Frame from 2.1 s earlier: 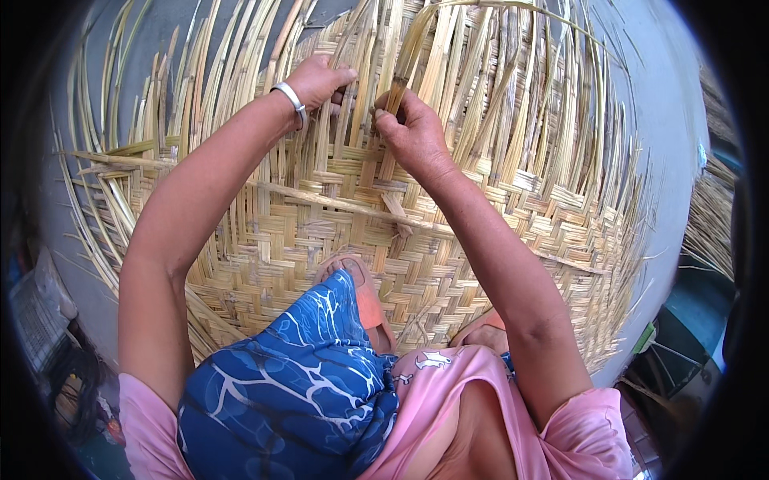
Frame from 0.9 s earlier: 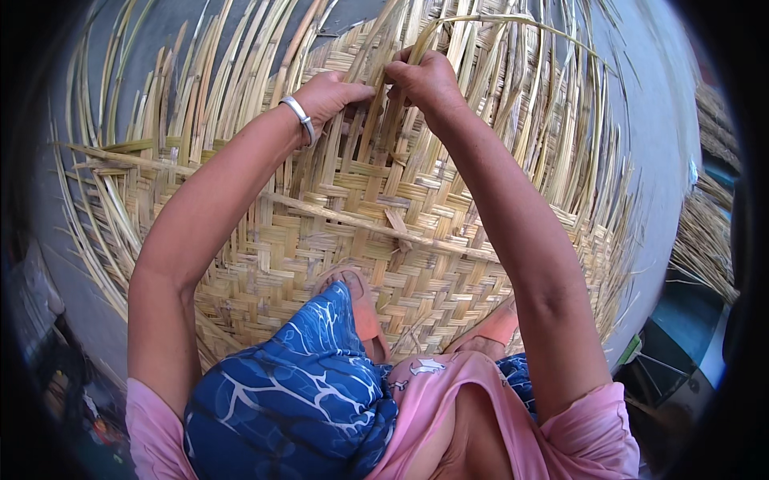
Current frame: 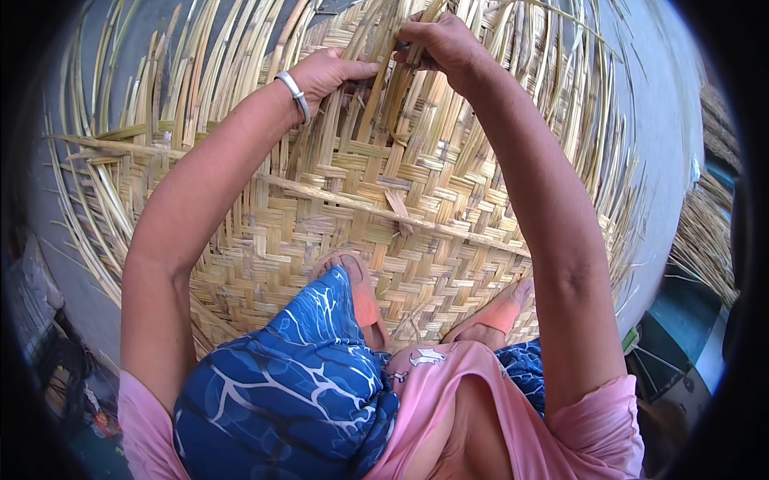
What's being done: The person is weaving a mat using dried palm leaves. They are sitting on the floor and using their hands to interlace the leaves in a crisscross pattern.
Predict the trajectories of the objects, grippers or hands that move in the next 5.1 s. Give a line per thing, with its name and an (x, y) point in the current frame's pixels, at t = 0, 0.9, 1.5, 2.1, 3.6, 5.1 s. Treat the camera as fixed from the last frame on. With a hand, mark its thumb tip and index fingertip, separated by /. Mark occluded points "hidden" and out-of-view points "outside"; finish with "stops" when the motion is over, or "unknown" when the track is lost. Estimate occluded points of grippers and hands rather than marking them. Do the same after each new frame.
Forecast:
long dried palm leaf strip: (429, 14) (409, 61) (385, 105) (385, 105) (395, 79) (282, 89)
left hand: (383, 66)/(376, 62) (372, 59)/(364, 60) (377, 69)/(376, 68) (363, 99)/(367, 90) (370, 98)/(361, 87) (269, 65)/(292, 70)
right hand: (398, 33)/(397, 35) (407, 45)/(403, 48) (355, 187)/(371, 187) (355, 180)/(366, 175) (395, 133)/(399, 116) (382, 135)/(388, 128)

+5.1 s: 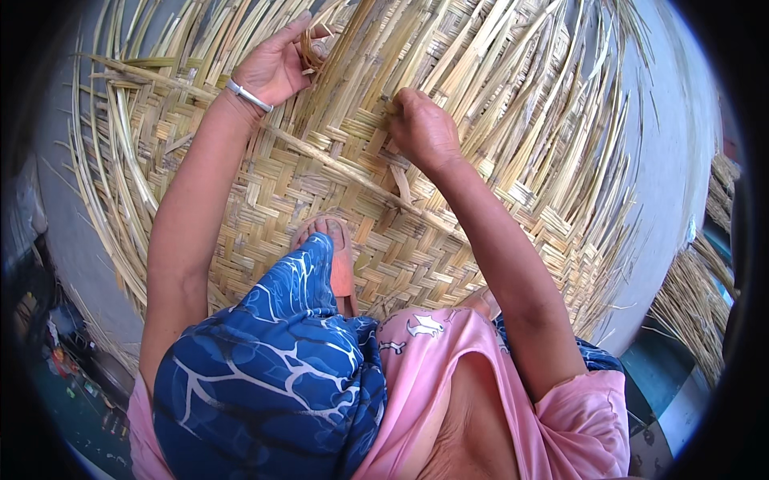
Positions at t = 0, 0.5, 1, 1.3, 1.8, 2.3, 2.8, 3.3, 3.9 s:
long dried palm leaf strip: (312, 48) (264, 70) (256, 69) (240, 61) (237, 58) (241, 51) (237, 50) (243, 46) (248, 44)
left hand: (307, 23)/(326, 33) (249, 61)/(255, 58) (246, 61)/(249, 62) (250, 58)/(249, 55) (246, 54)/(243, 58) (245, 47)/(239, 52) (235, 51)/(238, 46) (234, 54)/(244, 44) (251, 49)/(257, 45)
right hand: (395, 114)/(401, 109) (392, 113)/(398, 108) (356, 97)/(358, 86) (269, 72)/(279, 69) (277, 69)/(284, 69) (269, 69)/(284, 64) (260, 59)/(268, 58) (262, 46)/(270, 55) (268, 43)/(273, 56)

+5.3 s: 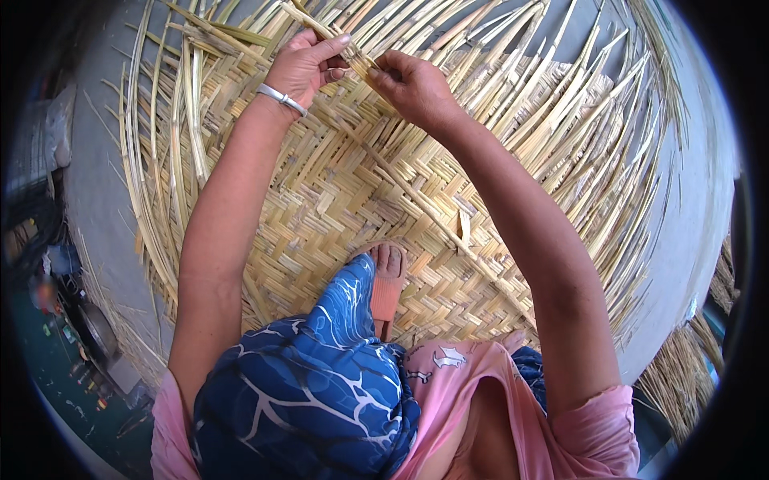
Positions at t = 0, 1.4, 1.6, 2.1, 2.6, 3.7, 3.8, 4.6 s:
long dried palm leaf strip: (348, 50) (328, 20) (339, 10) (351, 54) (330, 63) (447, 38) (451, 40) (482, 82)
left hand: (342, 39)/(345, 36) (338, 7)/(328, 8) (360, 17)/(353, 10) (358, 68)/(358, 71) (315, 47)/(323, 44) (428, 48)/(428, 42) (430, 52)/(431, 46) (444, 100)/(442, 95)
right hand: (371, 74)/(376, 70) (366, 64)/(370, 51) (377, 60)/(380, 55) (366, 80)/(360, 97) (361, 105)/(362, 122) (437, 43)/(431, 44) (441, 47)/(433, 49) (523, 66)/(510, 53)

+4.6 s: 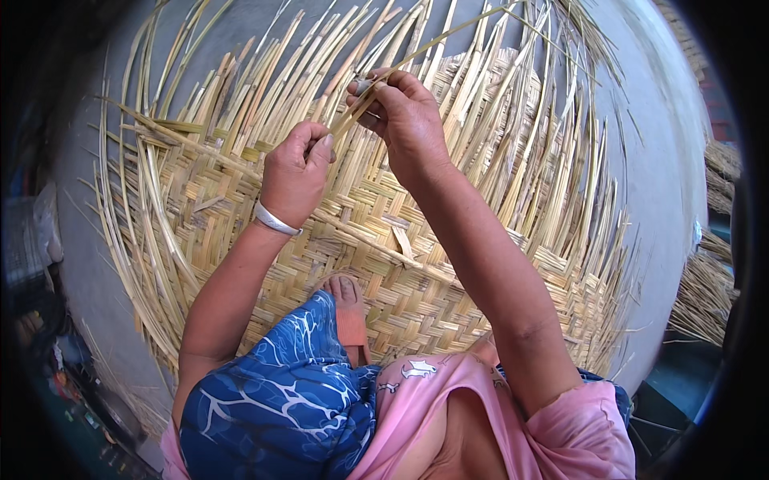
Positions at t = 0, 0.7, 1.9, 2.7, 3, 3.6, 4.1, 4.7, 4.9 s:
long dried palm leaf strip: (354, 112) (378, 119) (370, 150) (375, 160) (370, 164) (366, 172) (364, 177) (363, 178) (365, 168)
left hand: (329, 140)/(329, 136) (339, 156)/(339, 156) (359, 157)/(355, 158) (345, 176)/(347, 169) (344, 175)/(343, 174) (348, 183)/(347, 176) (351, 182)/(350, 176) (355, 179)/(348, 179) (358, 172)/(351, 172)
right hand: (380, 82)/(370, 75) (432, 71)/(423, 71) (381, 146)/(378, 151) (390, 156)/(386, 159) (387, 161)/(383, 164) (393, 158)/(391, 162) (373, 173)/(373, 170) (370, 173)/(363, 169) (377, 162)/(366, 162)

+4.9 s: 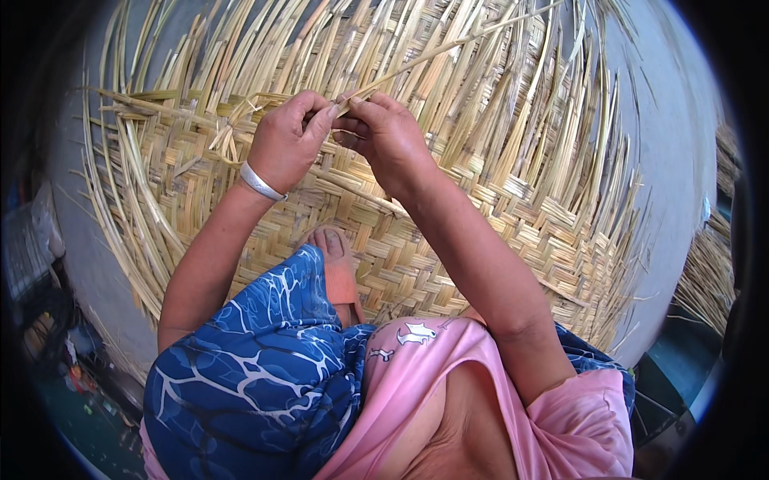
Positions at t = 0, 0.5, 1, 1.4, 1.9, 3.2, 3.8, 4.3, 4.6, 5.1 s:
long dried palm leaf strip: (342, 108) (358, 121) (368, 123) (373, 118) (332, 109) (245, 58) (318, 48) (318, 51) (318, 48) (310, 44)
left hand: (333, 113)/(326, 114) (344, 131)/(342, 122) (336, 149)/(337, 145) (328, 151)/(330, 149) (310, 118)/(314, 116) outside (297, 50)/(284, 47) (273, 63)/(263, 62) (271, 59)/(260, 48) (298, 58)/(291, 57)
right hand: (355, 100)/(344, 102) (395, 87)/(386, 84) (438, 64)/(426, 61) (469, 60)/(463, 54) (508, 47)/(499, 47) (285, 102)/(291, 98) (297, 96)/(302, 99) stops

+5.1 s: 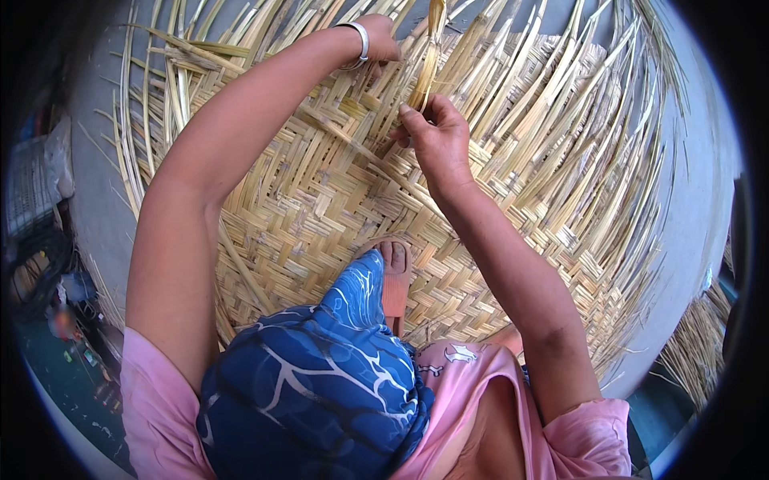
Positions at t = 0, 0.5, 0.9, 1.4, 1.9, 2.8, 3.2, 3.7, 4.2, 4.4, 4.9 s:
long dried palm leaf strip: (431, 54) (428, 59) (431, 36) (450, 50) (473, 27) (376, 31) (366, 36) (360, 28) (330, 55) (319, 74) (318, 67)
left hand: (399, 58)/(390, 55) (405, 52)/(394, 51) (409, 13)/(414, 26) (400, 13)/(414, 40) outside (392, 27)/(389, 29) (378, 26)/(370, 30) (370, 18)/(366, 18) (329, 44)/(318, 49) (313, 58)/(306, 64) (314, 54)/(311, 57)
right hand: (404, 108)/(405, 105) (405, 103)/(407, 106) (402, 98)/(402, 100) (413, 104)/(413, 103) (403, 90)/(399, 92) (389, 86)/(396, 79) (403, 72)/(401, 81) (405, 69)/(406, 72) (398, 90)/(400, 82) (407, 87)/(408, 76) (412, 54)/(418, 56)

